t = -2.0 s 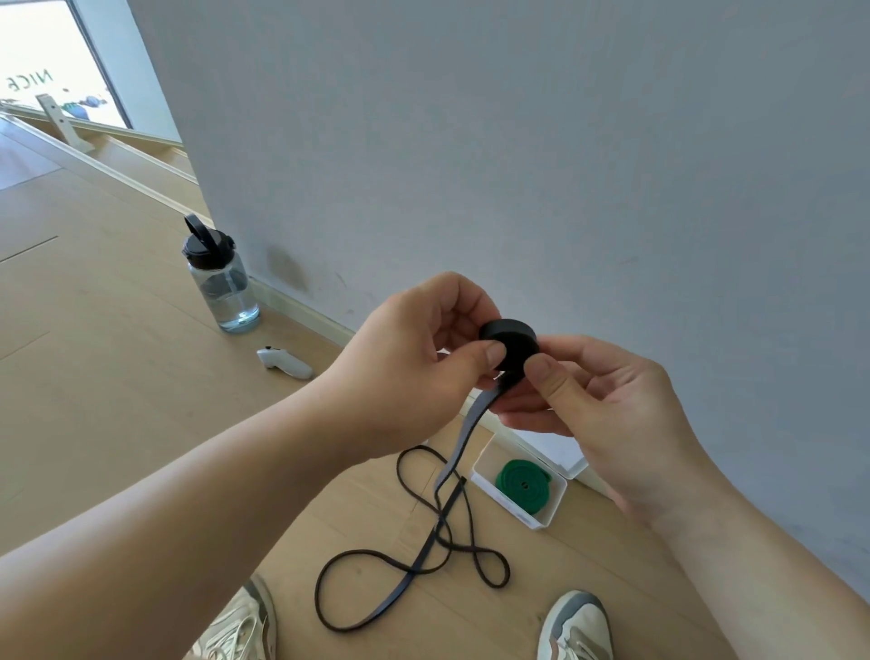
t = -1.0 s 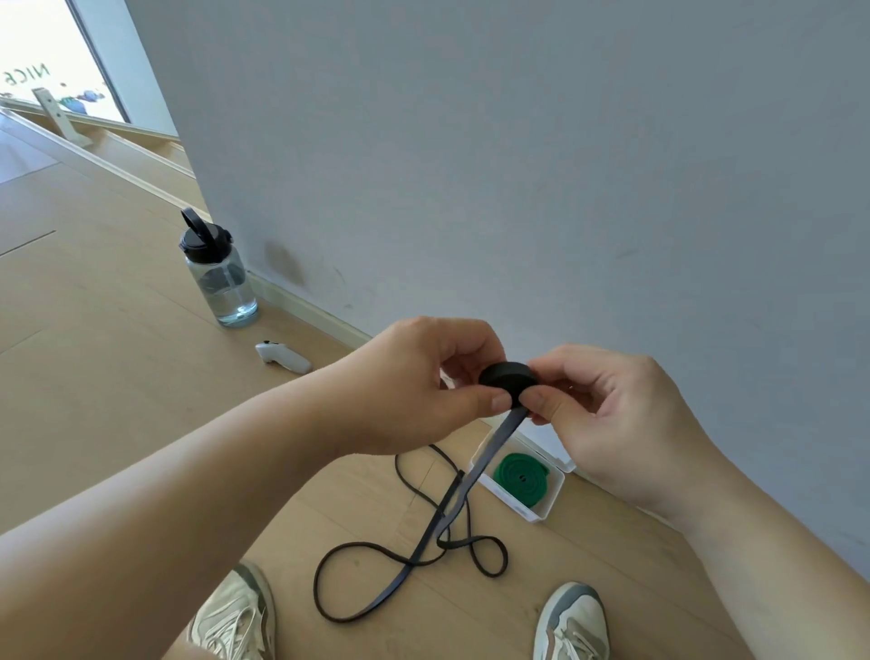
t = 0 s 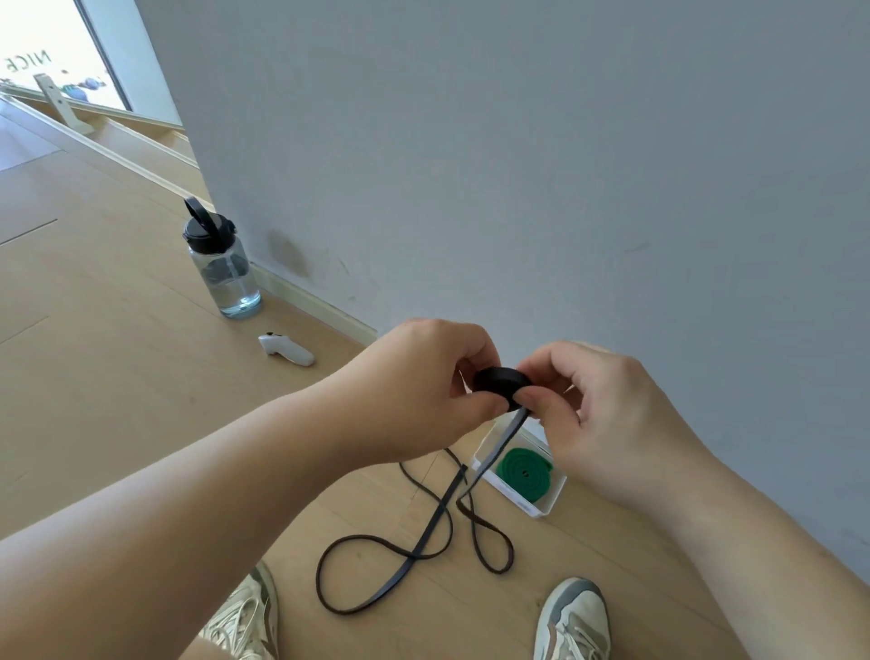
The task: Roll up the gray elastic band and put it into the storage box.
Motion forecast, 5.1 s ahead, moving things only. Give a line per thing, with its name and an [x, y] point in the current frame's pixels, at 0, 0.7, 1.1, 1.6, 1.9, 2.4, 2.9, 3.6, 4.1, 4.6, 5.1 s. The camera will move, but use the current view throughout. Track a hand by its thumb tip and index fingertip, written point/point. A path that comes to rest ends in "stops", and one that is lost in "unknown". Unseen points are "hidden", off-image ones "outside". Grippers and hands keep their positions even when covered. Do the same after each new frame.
dark gray elastic band: [502, 385] [518, 387] [513, 376] [506, 383] [511, 362] [513, 359] [515, 358] [524, 365] [522, 369] stops
left hand: [499, 396]/[498, 385] [504, 392]/[512, 377] [489, 382]/[499, 369] [494, 387]/[520, 376] [502, 377]/[504, 355] [502, 370]/[497, 355] [507, 364]/[500, 348] [503, 385]/[495, 370] [506, 377]/[513, 364] [508, 385]/[521, 373] [513, 388]/[516, 369]
right hand: [529, 392]/[517, 394] [534, 394]/[523, 391] [519, 400]/[509, 385] [519, 400]/[509, 397] [533, 383]/[526, 372] [538, 367]/[532, 354] [536, 381]/[532, 366] [542, 371]/[544, 358] [538, 384]/[540, 367] [540, 390]/[529, 380] [545, 383]/[537, 379]

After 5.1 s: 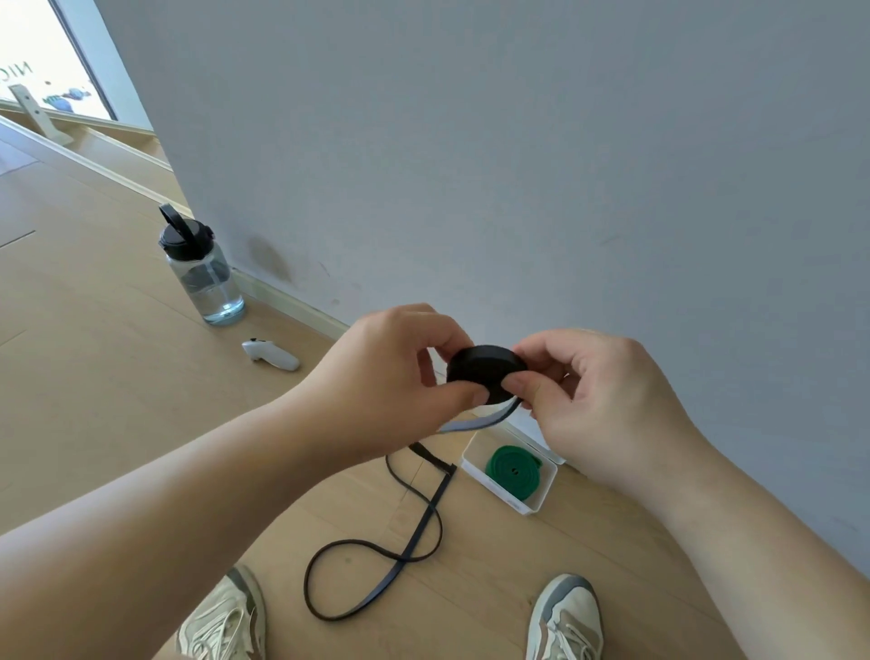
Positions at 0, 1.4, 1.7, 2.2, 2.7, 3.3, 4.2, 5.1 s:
dark gray elastic band: [485, 373] [473, 361] [483, 365] [487, 352] [475, 372] [480, 399] [470, 363] [468, 392]
left hand: [477, 387]/[480, 367] [461, 377]/[461, 356] [473, 389]/[464, 367] [470, 368]/[461, 350] [454, 370]/[465, 355] [465, 392]/[485, 380] [459, 374]/[456, 358] [455, 383]/[468, 373]
right hand: [512, 381]/[501, 377] [502, 383]/[499, 374] [513, 378]/[498, 367] [509, 374]/[503, 363] [506, 383]/[500, 370] [504, 406]/[498, 404] [503, 384]/[487, 369] [492, 394]/[481, 374]

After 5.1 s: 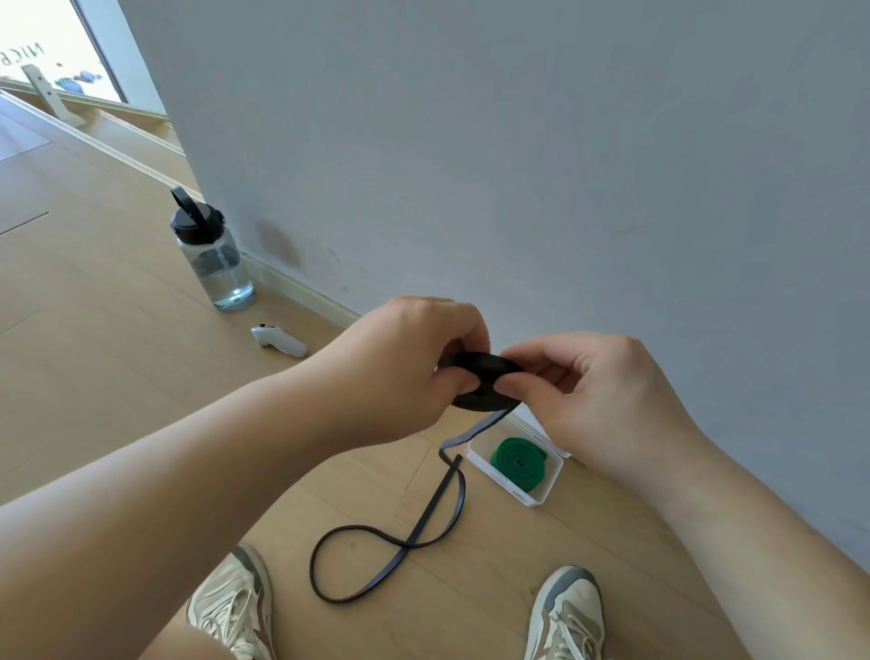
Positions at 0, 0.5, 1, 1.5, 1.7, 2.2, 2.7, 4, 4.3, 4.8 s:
dark gray elastic band: [481, 380] [489, 369] [493, 340] [493, 356] [499, 344] [498, 328] [493, 362] [488, 370] [481, 379] [498, 392]
left hand: [467, 370]/[481, 360] [460, 367]/[479, 344] [475, 337]/[476, 324] [466, 352]/[483, 335] [474, 356]/[472, 335] [471, 338]/[471, 315] [468, 340]/[480, 323] [472, 353]/[480, 326] [472, 366]/[485, 353] [479, 405]/[496, 369]
right hand: [505, 383]/[495, 362] [514, 376]/[509, 369] [525, 350]/[518, 325] [518, 372]/[501, 355] [537, 349]/[525, 338] [537, 346]/[522, 349] [524, 368]/[508, 362] [529, 366]/[512, 357] [514, 378]/[498, 364] [526, 382]/[505, 370]

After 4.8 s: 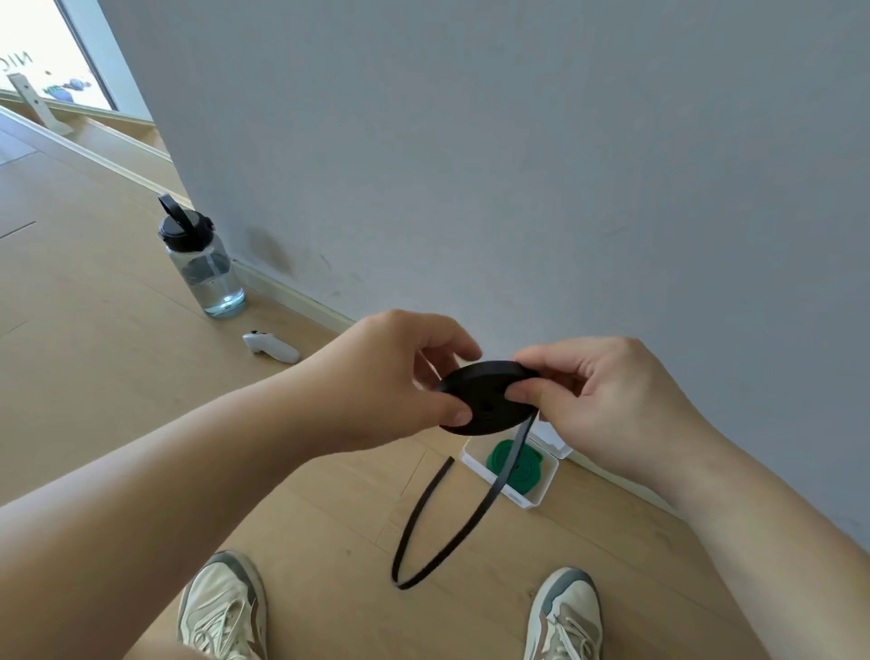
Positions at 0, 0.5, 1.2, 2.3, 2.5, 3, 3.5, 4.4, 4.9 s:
dark gray elastic band: [487, 397] [474, 385] [490, 408] [494, 353] [491, 394] [486, 369] [490, 403] [489, 366] [492, 396]
left hand: [468, 411]/[484, 374] [463, 374]/[471, 363] [474, 396]/[493, 381] [467, 365]/[459, 347] [472, 374]/[487, 354] [452, 356]/[460, 345] [472, 390]/[485, 381] [457, 357]/[459, 341] [468, 396]/[462, 336]
right hand: [515, 386]/[493, 375] [509, 386]/[495, 368] [511, 392]/[491, 383] [541, 354]/[530, 353] [523, 378]/[516, 394] [530, 379]/[518, 372] [523, 390]/[504, 386] [535, 376]/[522, 368] [536, 375]/[516, 377]

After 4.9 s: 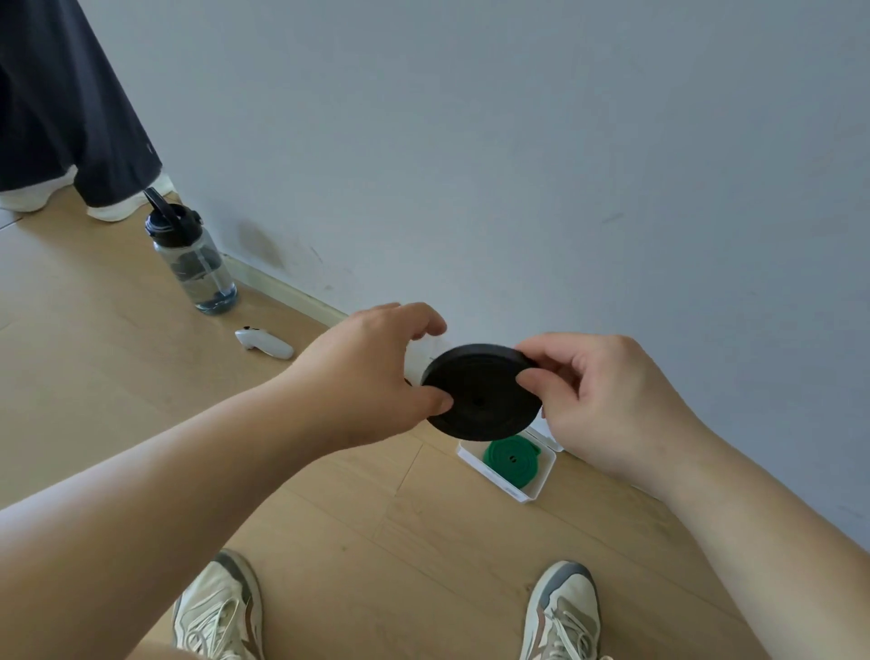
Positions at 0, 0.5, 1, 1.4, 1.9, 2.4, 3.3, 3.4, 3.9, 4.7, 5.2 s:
dark gray elastic band: [481, 393] [477, 362] [474, 362] [476, 383] [480, 353] [476, 375] [463, 374] [442, 371] [385, 399] [382, 382] [383, 380]
left hand: [456, 394]/[451, 332] [455, 349]/[446, 342] [446, 351]/[454, 339] [456, 375]/[457, 347] [446, 339]/[436, 336] [437, 357]/[439, 349] [435, 358]/[428, 344] [417, 355]/[401, 339] [357, 395]/[360, 386] [377, 397]/[371, 381] [375, 399]/[361, 394]
right hand: [527, 371]/[506, 374] [528, 364]/[513, 347] [523, 362]/[512, 337] [528, 371]/[509, 368] [538, 356]/[523, 346] [526, 355]/[524, 353] [503, 364]/[511, 364] [478, 358]/[485, 366] [414, 404]/[414, 393] [404, 389]/[409, 386] [395, 398]/[406, 382]

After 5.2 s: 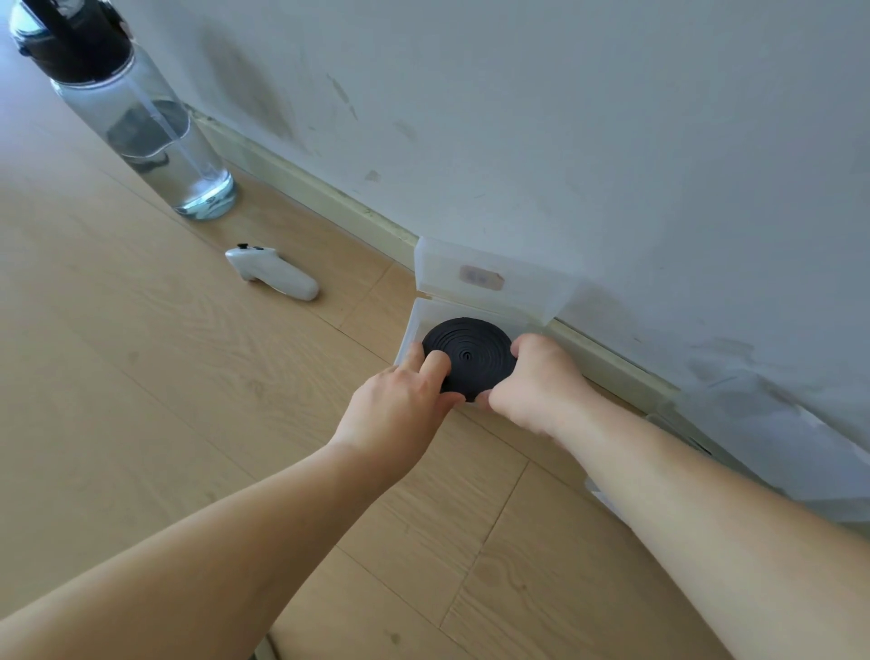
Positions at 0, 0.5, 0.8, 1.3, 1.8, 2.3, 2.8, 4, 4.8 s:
left hand: [452, 390]/[426, 378] [452, 391]/[432, 383] [436, 394]/[428, 387] [445, 387]/[433, 376] [435, 375]/[427, 378] [442, 380]/[430, 376] [437, 389]/[437, 370] [425, 396]/[433, 399] [431, 399]/[438, 394]
right hand: [489, 395]/[507, 361] [480, 391]/[499, 385] [488, 396]/[494, 378] [466, 394]/[468, 385] [459, 380]/[459, 373] [463, 372]/[462, 377] [464, 380]/[473, 384] [466, 388]/[464, 390] [468, 402]/[453, 408]

